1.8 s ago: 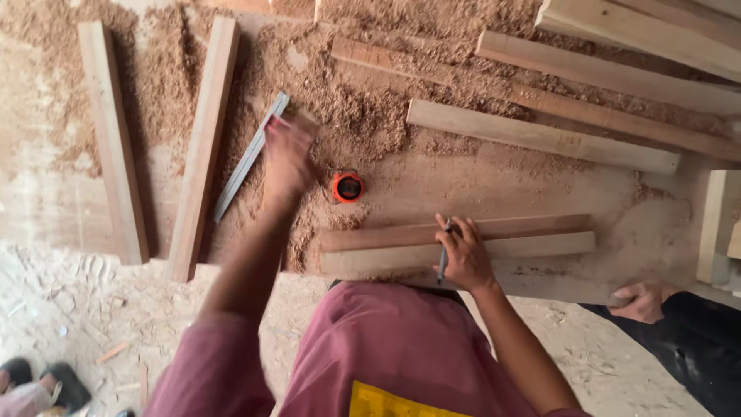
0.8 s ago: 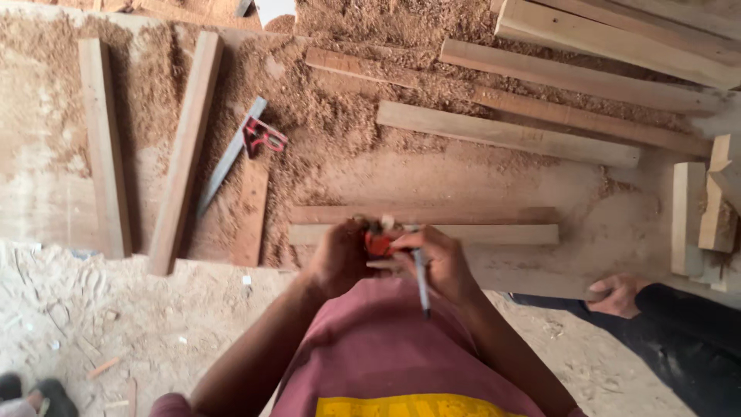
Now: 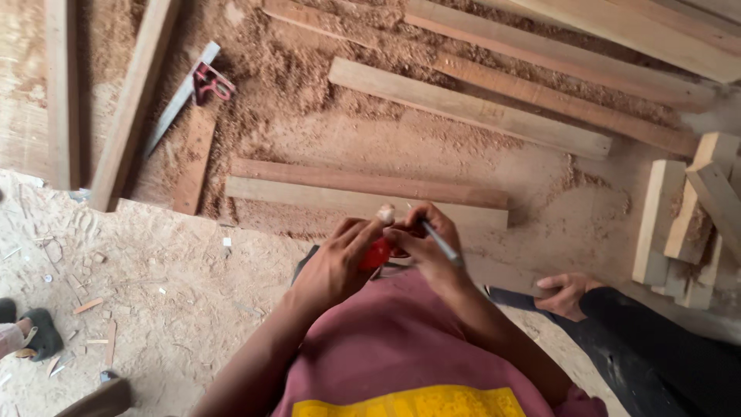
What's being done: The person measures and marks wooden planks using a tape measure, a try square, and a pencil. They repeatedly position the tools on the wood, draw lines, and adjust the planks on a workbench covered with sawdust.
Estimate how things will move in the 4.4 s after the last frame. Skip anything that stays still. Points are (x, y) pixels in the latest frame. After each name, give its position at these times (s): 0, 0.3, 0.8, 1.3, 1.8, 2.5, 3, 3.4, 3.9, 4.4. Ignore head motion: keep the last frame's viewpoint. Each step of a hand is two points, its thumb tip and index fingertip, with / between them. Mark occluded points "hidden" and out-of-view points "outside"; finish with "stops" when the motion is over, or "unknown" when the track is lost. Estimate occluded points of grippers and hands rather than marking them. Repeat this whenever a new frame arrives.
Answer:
orange tape measure: (374, 253) (376, 254) (328, 212) (266, 192) (214, 188) (228, 192) (260, 203) (264, 206) (285, 209) (294, 208)
gray pencil: (437, 237) (491, 240) (514, 233) (485, 225) (466, 215) (448, 220) (499, 215) (508, 210) (295, 185) (290, 186)
left hand: (378, 259)/(385, 217) (393, 260)/(399, 237) (347, 208)/(335, 209) (274, 189)/(265, 186) (203, 182)/(206, 179) (209, 180)/(208, 186) (249, 195)/(255, 198) (264, 199)/(258, 201) (257, 189)/(256, 195) (261, 192)/(257, 196)
right hand: (397, 233)/(408, 225) (455, 232)/(470, 226) (503, 209)/(519, 217) (479, 211)/(497, 218) (455, 200)/(476, 195) (445, 205)/(459, 207) (485, 198)/(516, 190) (493, 190)/(509, 197) (266, 189)/(271, 185) (259, 190)/(274, 193)

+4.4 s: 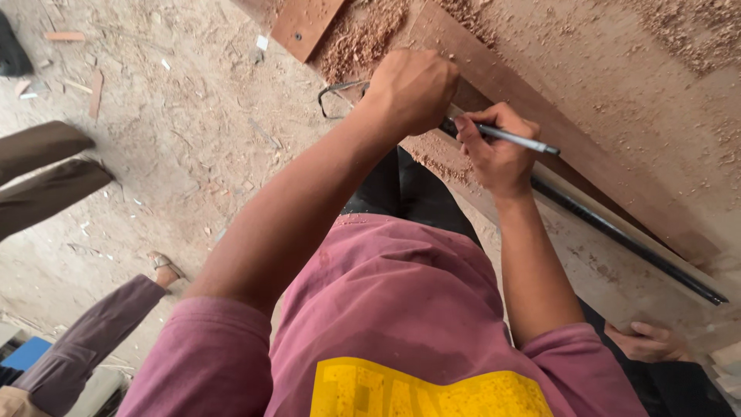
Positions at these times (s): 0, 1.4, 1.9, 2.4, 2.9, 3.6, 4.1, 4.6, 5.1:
gray pencil: (513, 138) (516, 140) (476, 179) (478, 174) (483, 182) (474, 180) (470, 176) (485, 165) (496, 148)
left hand: (435, 96)/(426, 100) (448, 87)/(438, 94) (441, 96)/(428, 110) (437, 89)/(422, 110) (436, 94)/(425, 107) (436, 91)/(427, 99) (434, 100)/(424, 109) (435, 90)/(423, 104) (435, 90)/(431, 96)
right hand: (459, 114)/(469, 124) (459, 117)/(470, 124) (442, 146)/(460, 147) (442, 141)/(461, 145) (448, 146)/(467, 150) (441, 148)/(458, 148) (436, 144)/(453, 145) (442, 139)/(464, 139) (450, 125)/(468, 127)

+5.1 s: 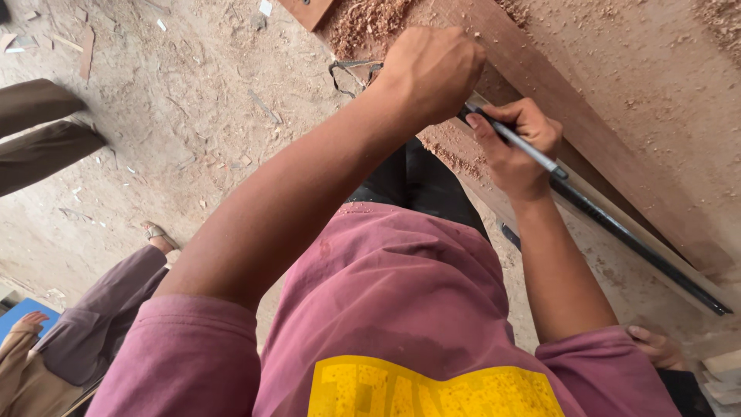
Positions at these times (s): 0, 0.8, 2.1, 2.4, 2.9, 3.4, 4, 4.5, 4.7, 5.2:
orange tape measure: (452, 93) (452, 94) (447, 100) (443, 102) (442, 100) (443, 100) (444, 118) (391, 216) (380, 185) (429, 110)
gray pencil: (519, 142) (516, 144) (491, 170) (488, 168) (485, 167) (486, 168) (557, 209) (421, 237) (447, 225) (442, 132)
left hand: (456, 74)/(451, 80) (461, 72)/(449, 84) (459, 76)/(441, 94) (455, 84)/(440, 94) (454, 83)/(439, 92) (453, 80)/(441, 90) (457, 112)/(449, 115) (394, 225)/(409, 151) (380, 190)/(384, 101) (461, 101)/(496, 41)
right hand: (470, 114)/(490, 117) (469, 114)/(487, 118) (453, 137)/(473, 138) (451, 132)/(472, 136) (449, 131)/(469, 135) (448, 131)/(469, 136) (516, 180)/(543, 161) (414, 218)/(418, 210) (438, 195)/(474, 190) (447, 57)/(459, 76)

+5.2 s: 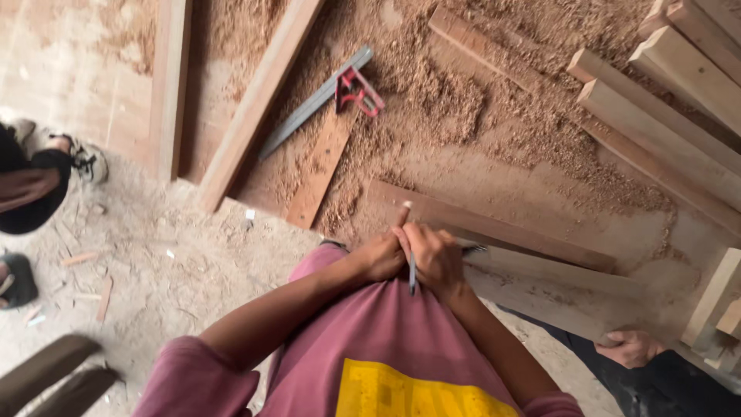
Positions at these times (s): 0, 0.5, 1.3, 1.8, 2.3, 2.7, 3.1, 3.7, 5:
metal try square with red handle: (333, 86) (333, 86) (335, 79) (405, 206) (422, 233) (421, 238) (426, 236) stops
orange tape measure: (399, 253) (334, 194) (347, 182) stops
gray pencil: (411, 264) (429, 231) (461, 238) (471, 238) (484, 242) (460, 238) (462, 240) (465, 239) (459, 234)
pale wooden plank: (527, 269) (508, 264) (539, 254) (549, 266) (544, 264) (533, 259) (532, 259) (530, 252) (524, 253)
left hand: (413, 244)/(416, 213) (353, 180)/(351, 172) (368, 93)/(348, 55) (435, 210)/(437, 195) (446, 233)/(422, 215) (444, 228)/(426, 215) (444, 228)/(426, 215) (445, 227)/(425, 212) (441, 218)/(435, 211)
right hand: (398, 233)/(407, 236) (414, 208)/(428, 201) (458, 225)/(469, 206) (463, 228)/(477, 212) (472, 238)/(480, 223) (453, 233)/(450, 222) (453, 231)/(457, 222) (451, 229)/(459, 220) (446, 225)/(452, 217)

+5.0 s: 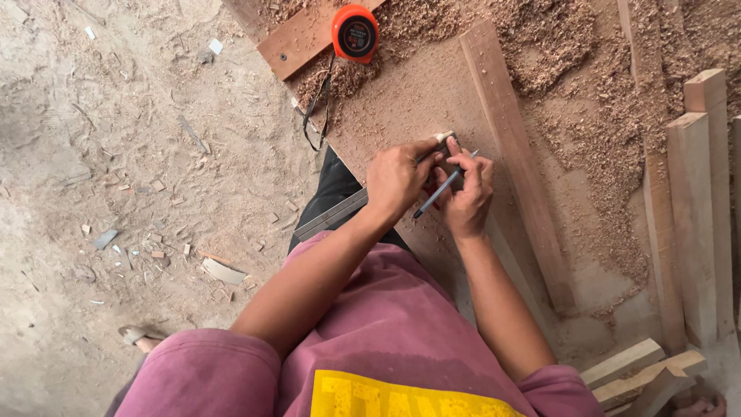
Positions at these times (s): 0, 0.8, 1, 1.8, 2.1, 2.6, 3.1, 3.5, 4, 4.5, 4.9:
metal try square with red handle: (402, 170) (409, 152) (369, 174) (554, 244) (550, 248) (574, 243) (605, 262) (600, 262) (602, 266) (608, 265) (659, 223)
gray pencil: (445, 185) (522, 295) (509, 303) (524, 317) (513, 317) (549, 319) (544, 313) (545, 318) (556, 324) stops
pale wooden plank: (498, 246) (496, 242) (492, 253) (472, 231) (484, 247) (510, 243) (514, 249) (520, 257) (530, 266) (532, 264) (527, 256)
left hand: (439, 153)/(434, 142) (428, 150)/(428, 140) (403, 176)/(405, 142) (533, 283)/(525, 283) (531, 282)/(530, 283) (556, 282)/(561, 272) (571, 296)/(582, 291) (568, 300)/(579, 299) (565, 297)/(571, 293) (578, 293)/(576, 291) (637, 275)/(645, 276)
right hand: (437, 166)/(450, 160) (507, 279)/(543, 287) (491, 289)/(533, 296) (537, 303)/(545, 319) (510, 308)/(548, 320) (553, 305)/(580, 315) (549, 298)/(571, 306) (552, 298)/(575, 311) (565, 301)/(577, 313) (569, 301)/(580, 317) (538, 296)/(577, 311)

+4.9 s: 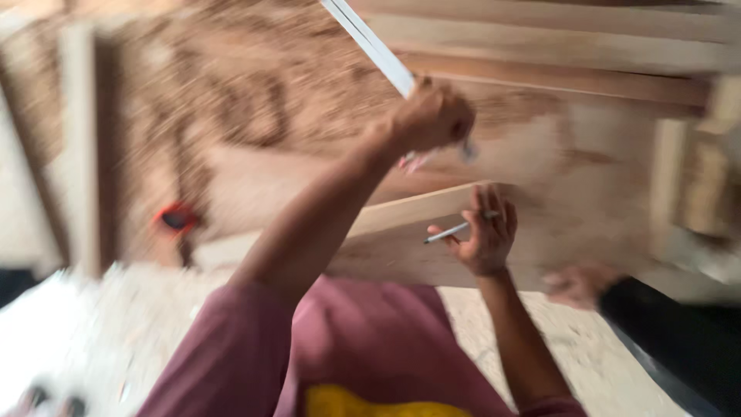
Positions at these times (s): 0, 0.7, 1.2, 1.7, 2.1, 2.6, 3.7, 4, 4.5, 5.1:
metal try square with red handle: (417, 95) (271, 270) (274, 238) (275, 248) (269, 247) (269, 243) (263, 241) stops
gray pencil: (459, 228) (487, 244) (348, 241) (306, 236) (303, 229) (301, 226) (281, 174) (272, 183) (269, 178) (277, 173)
pale wooden plank: (357, 222) (413, 216) (386, 222) (352, 233) (345, 233) (339, 229) (326, 224) stops
left hand: (466, 133)/(472, 127) (283, 250)/(281, 235) (281, 217)/(253, 204) (274, 227)/(257, 212) (270, 225)/(254, 215) (269, 223)/(260, 210) (262, 218)/(255, 209) stops
right hand: (430, 227)/(463, 206) (473, 234)/(484, 231) (335, 236)/(331, 202) (292, 235)/(295, 217) (286, 230)/(294, 214) (284, 227)/(292, 212) (261, 188)/(267, 185) (252, 196)/(258, 193) (250, 194)/(260, 192) (259, 191)/(267, 192)

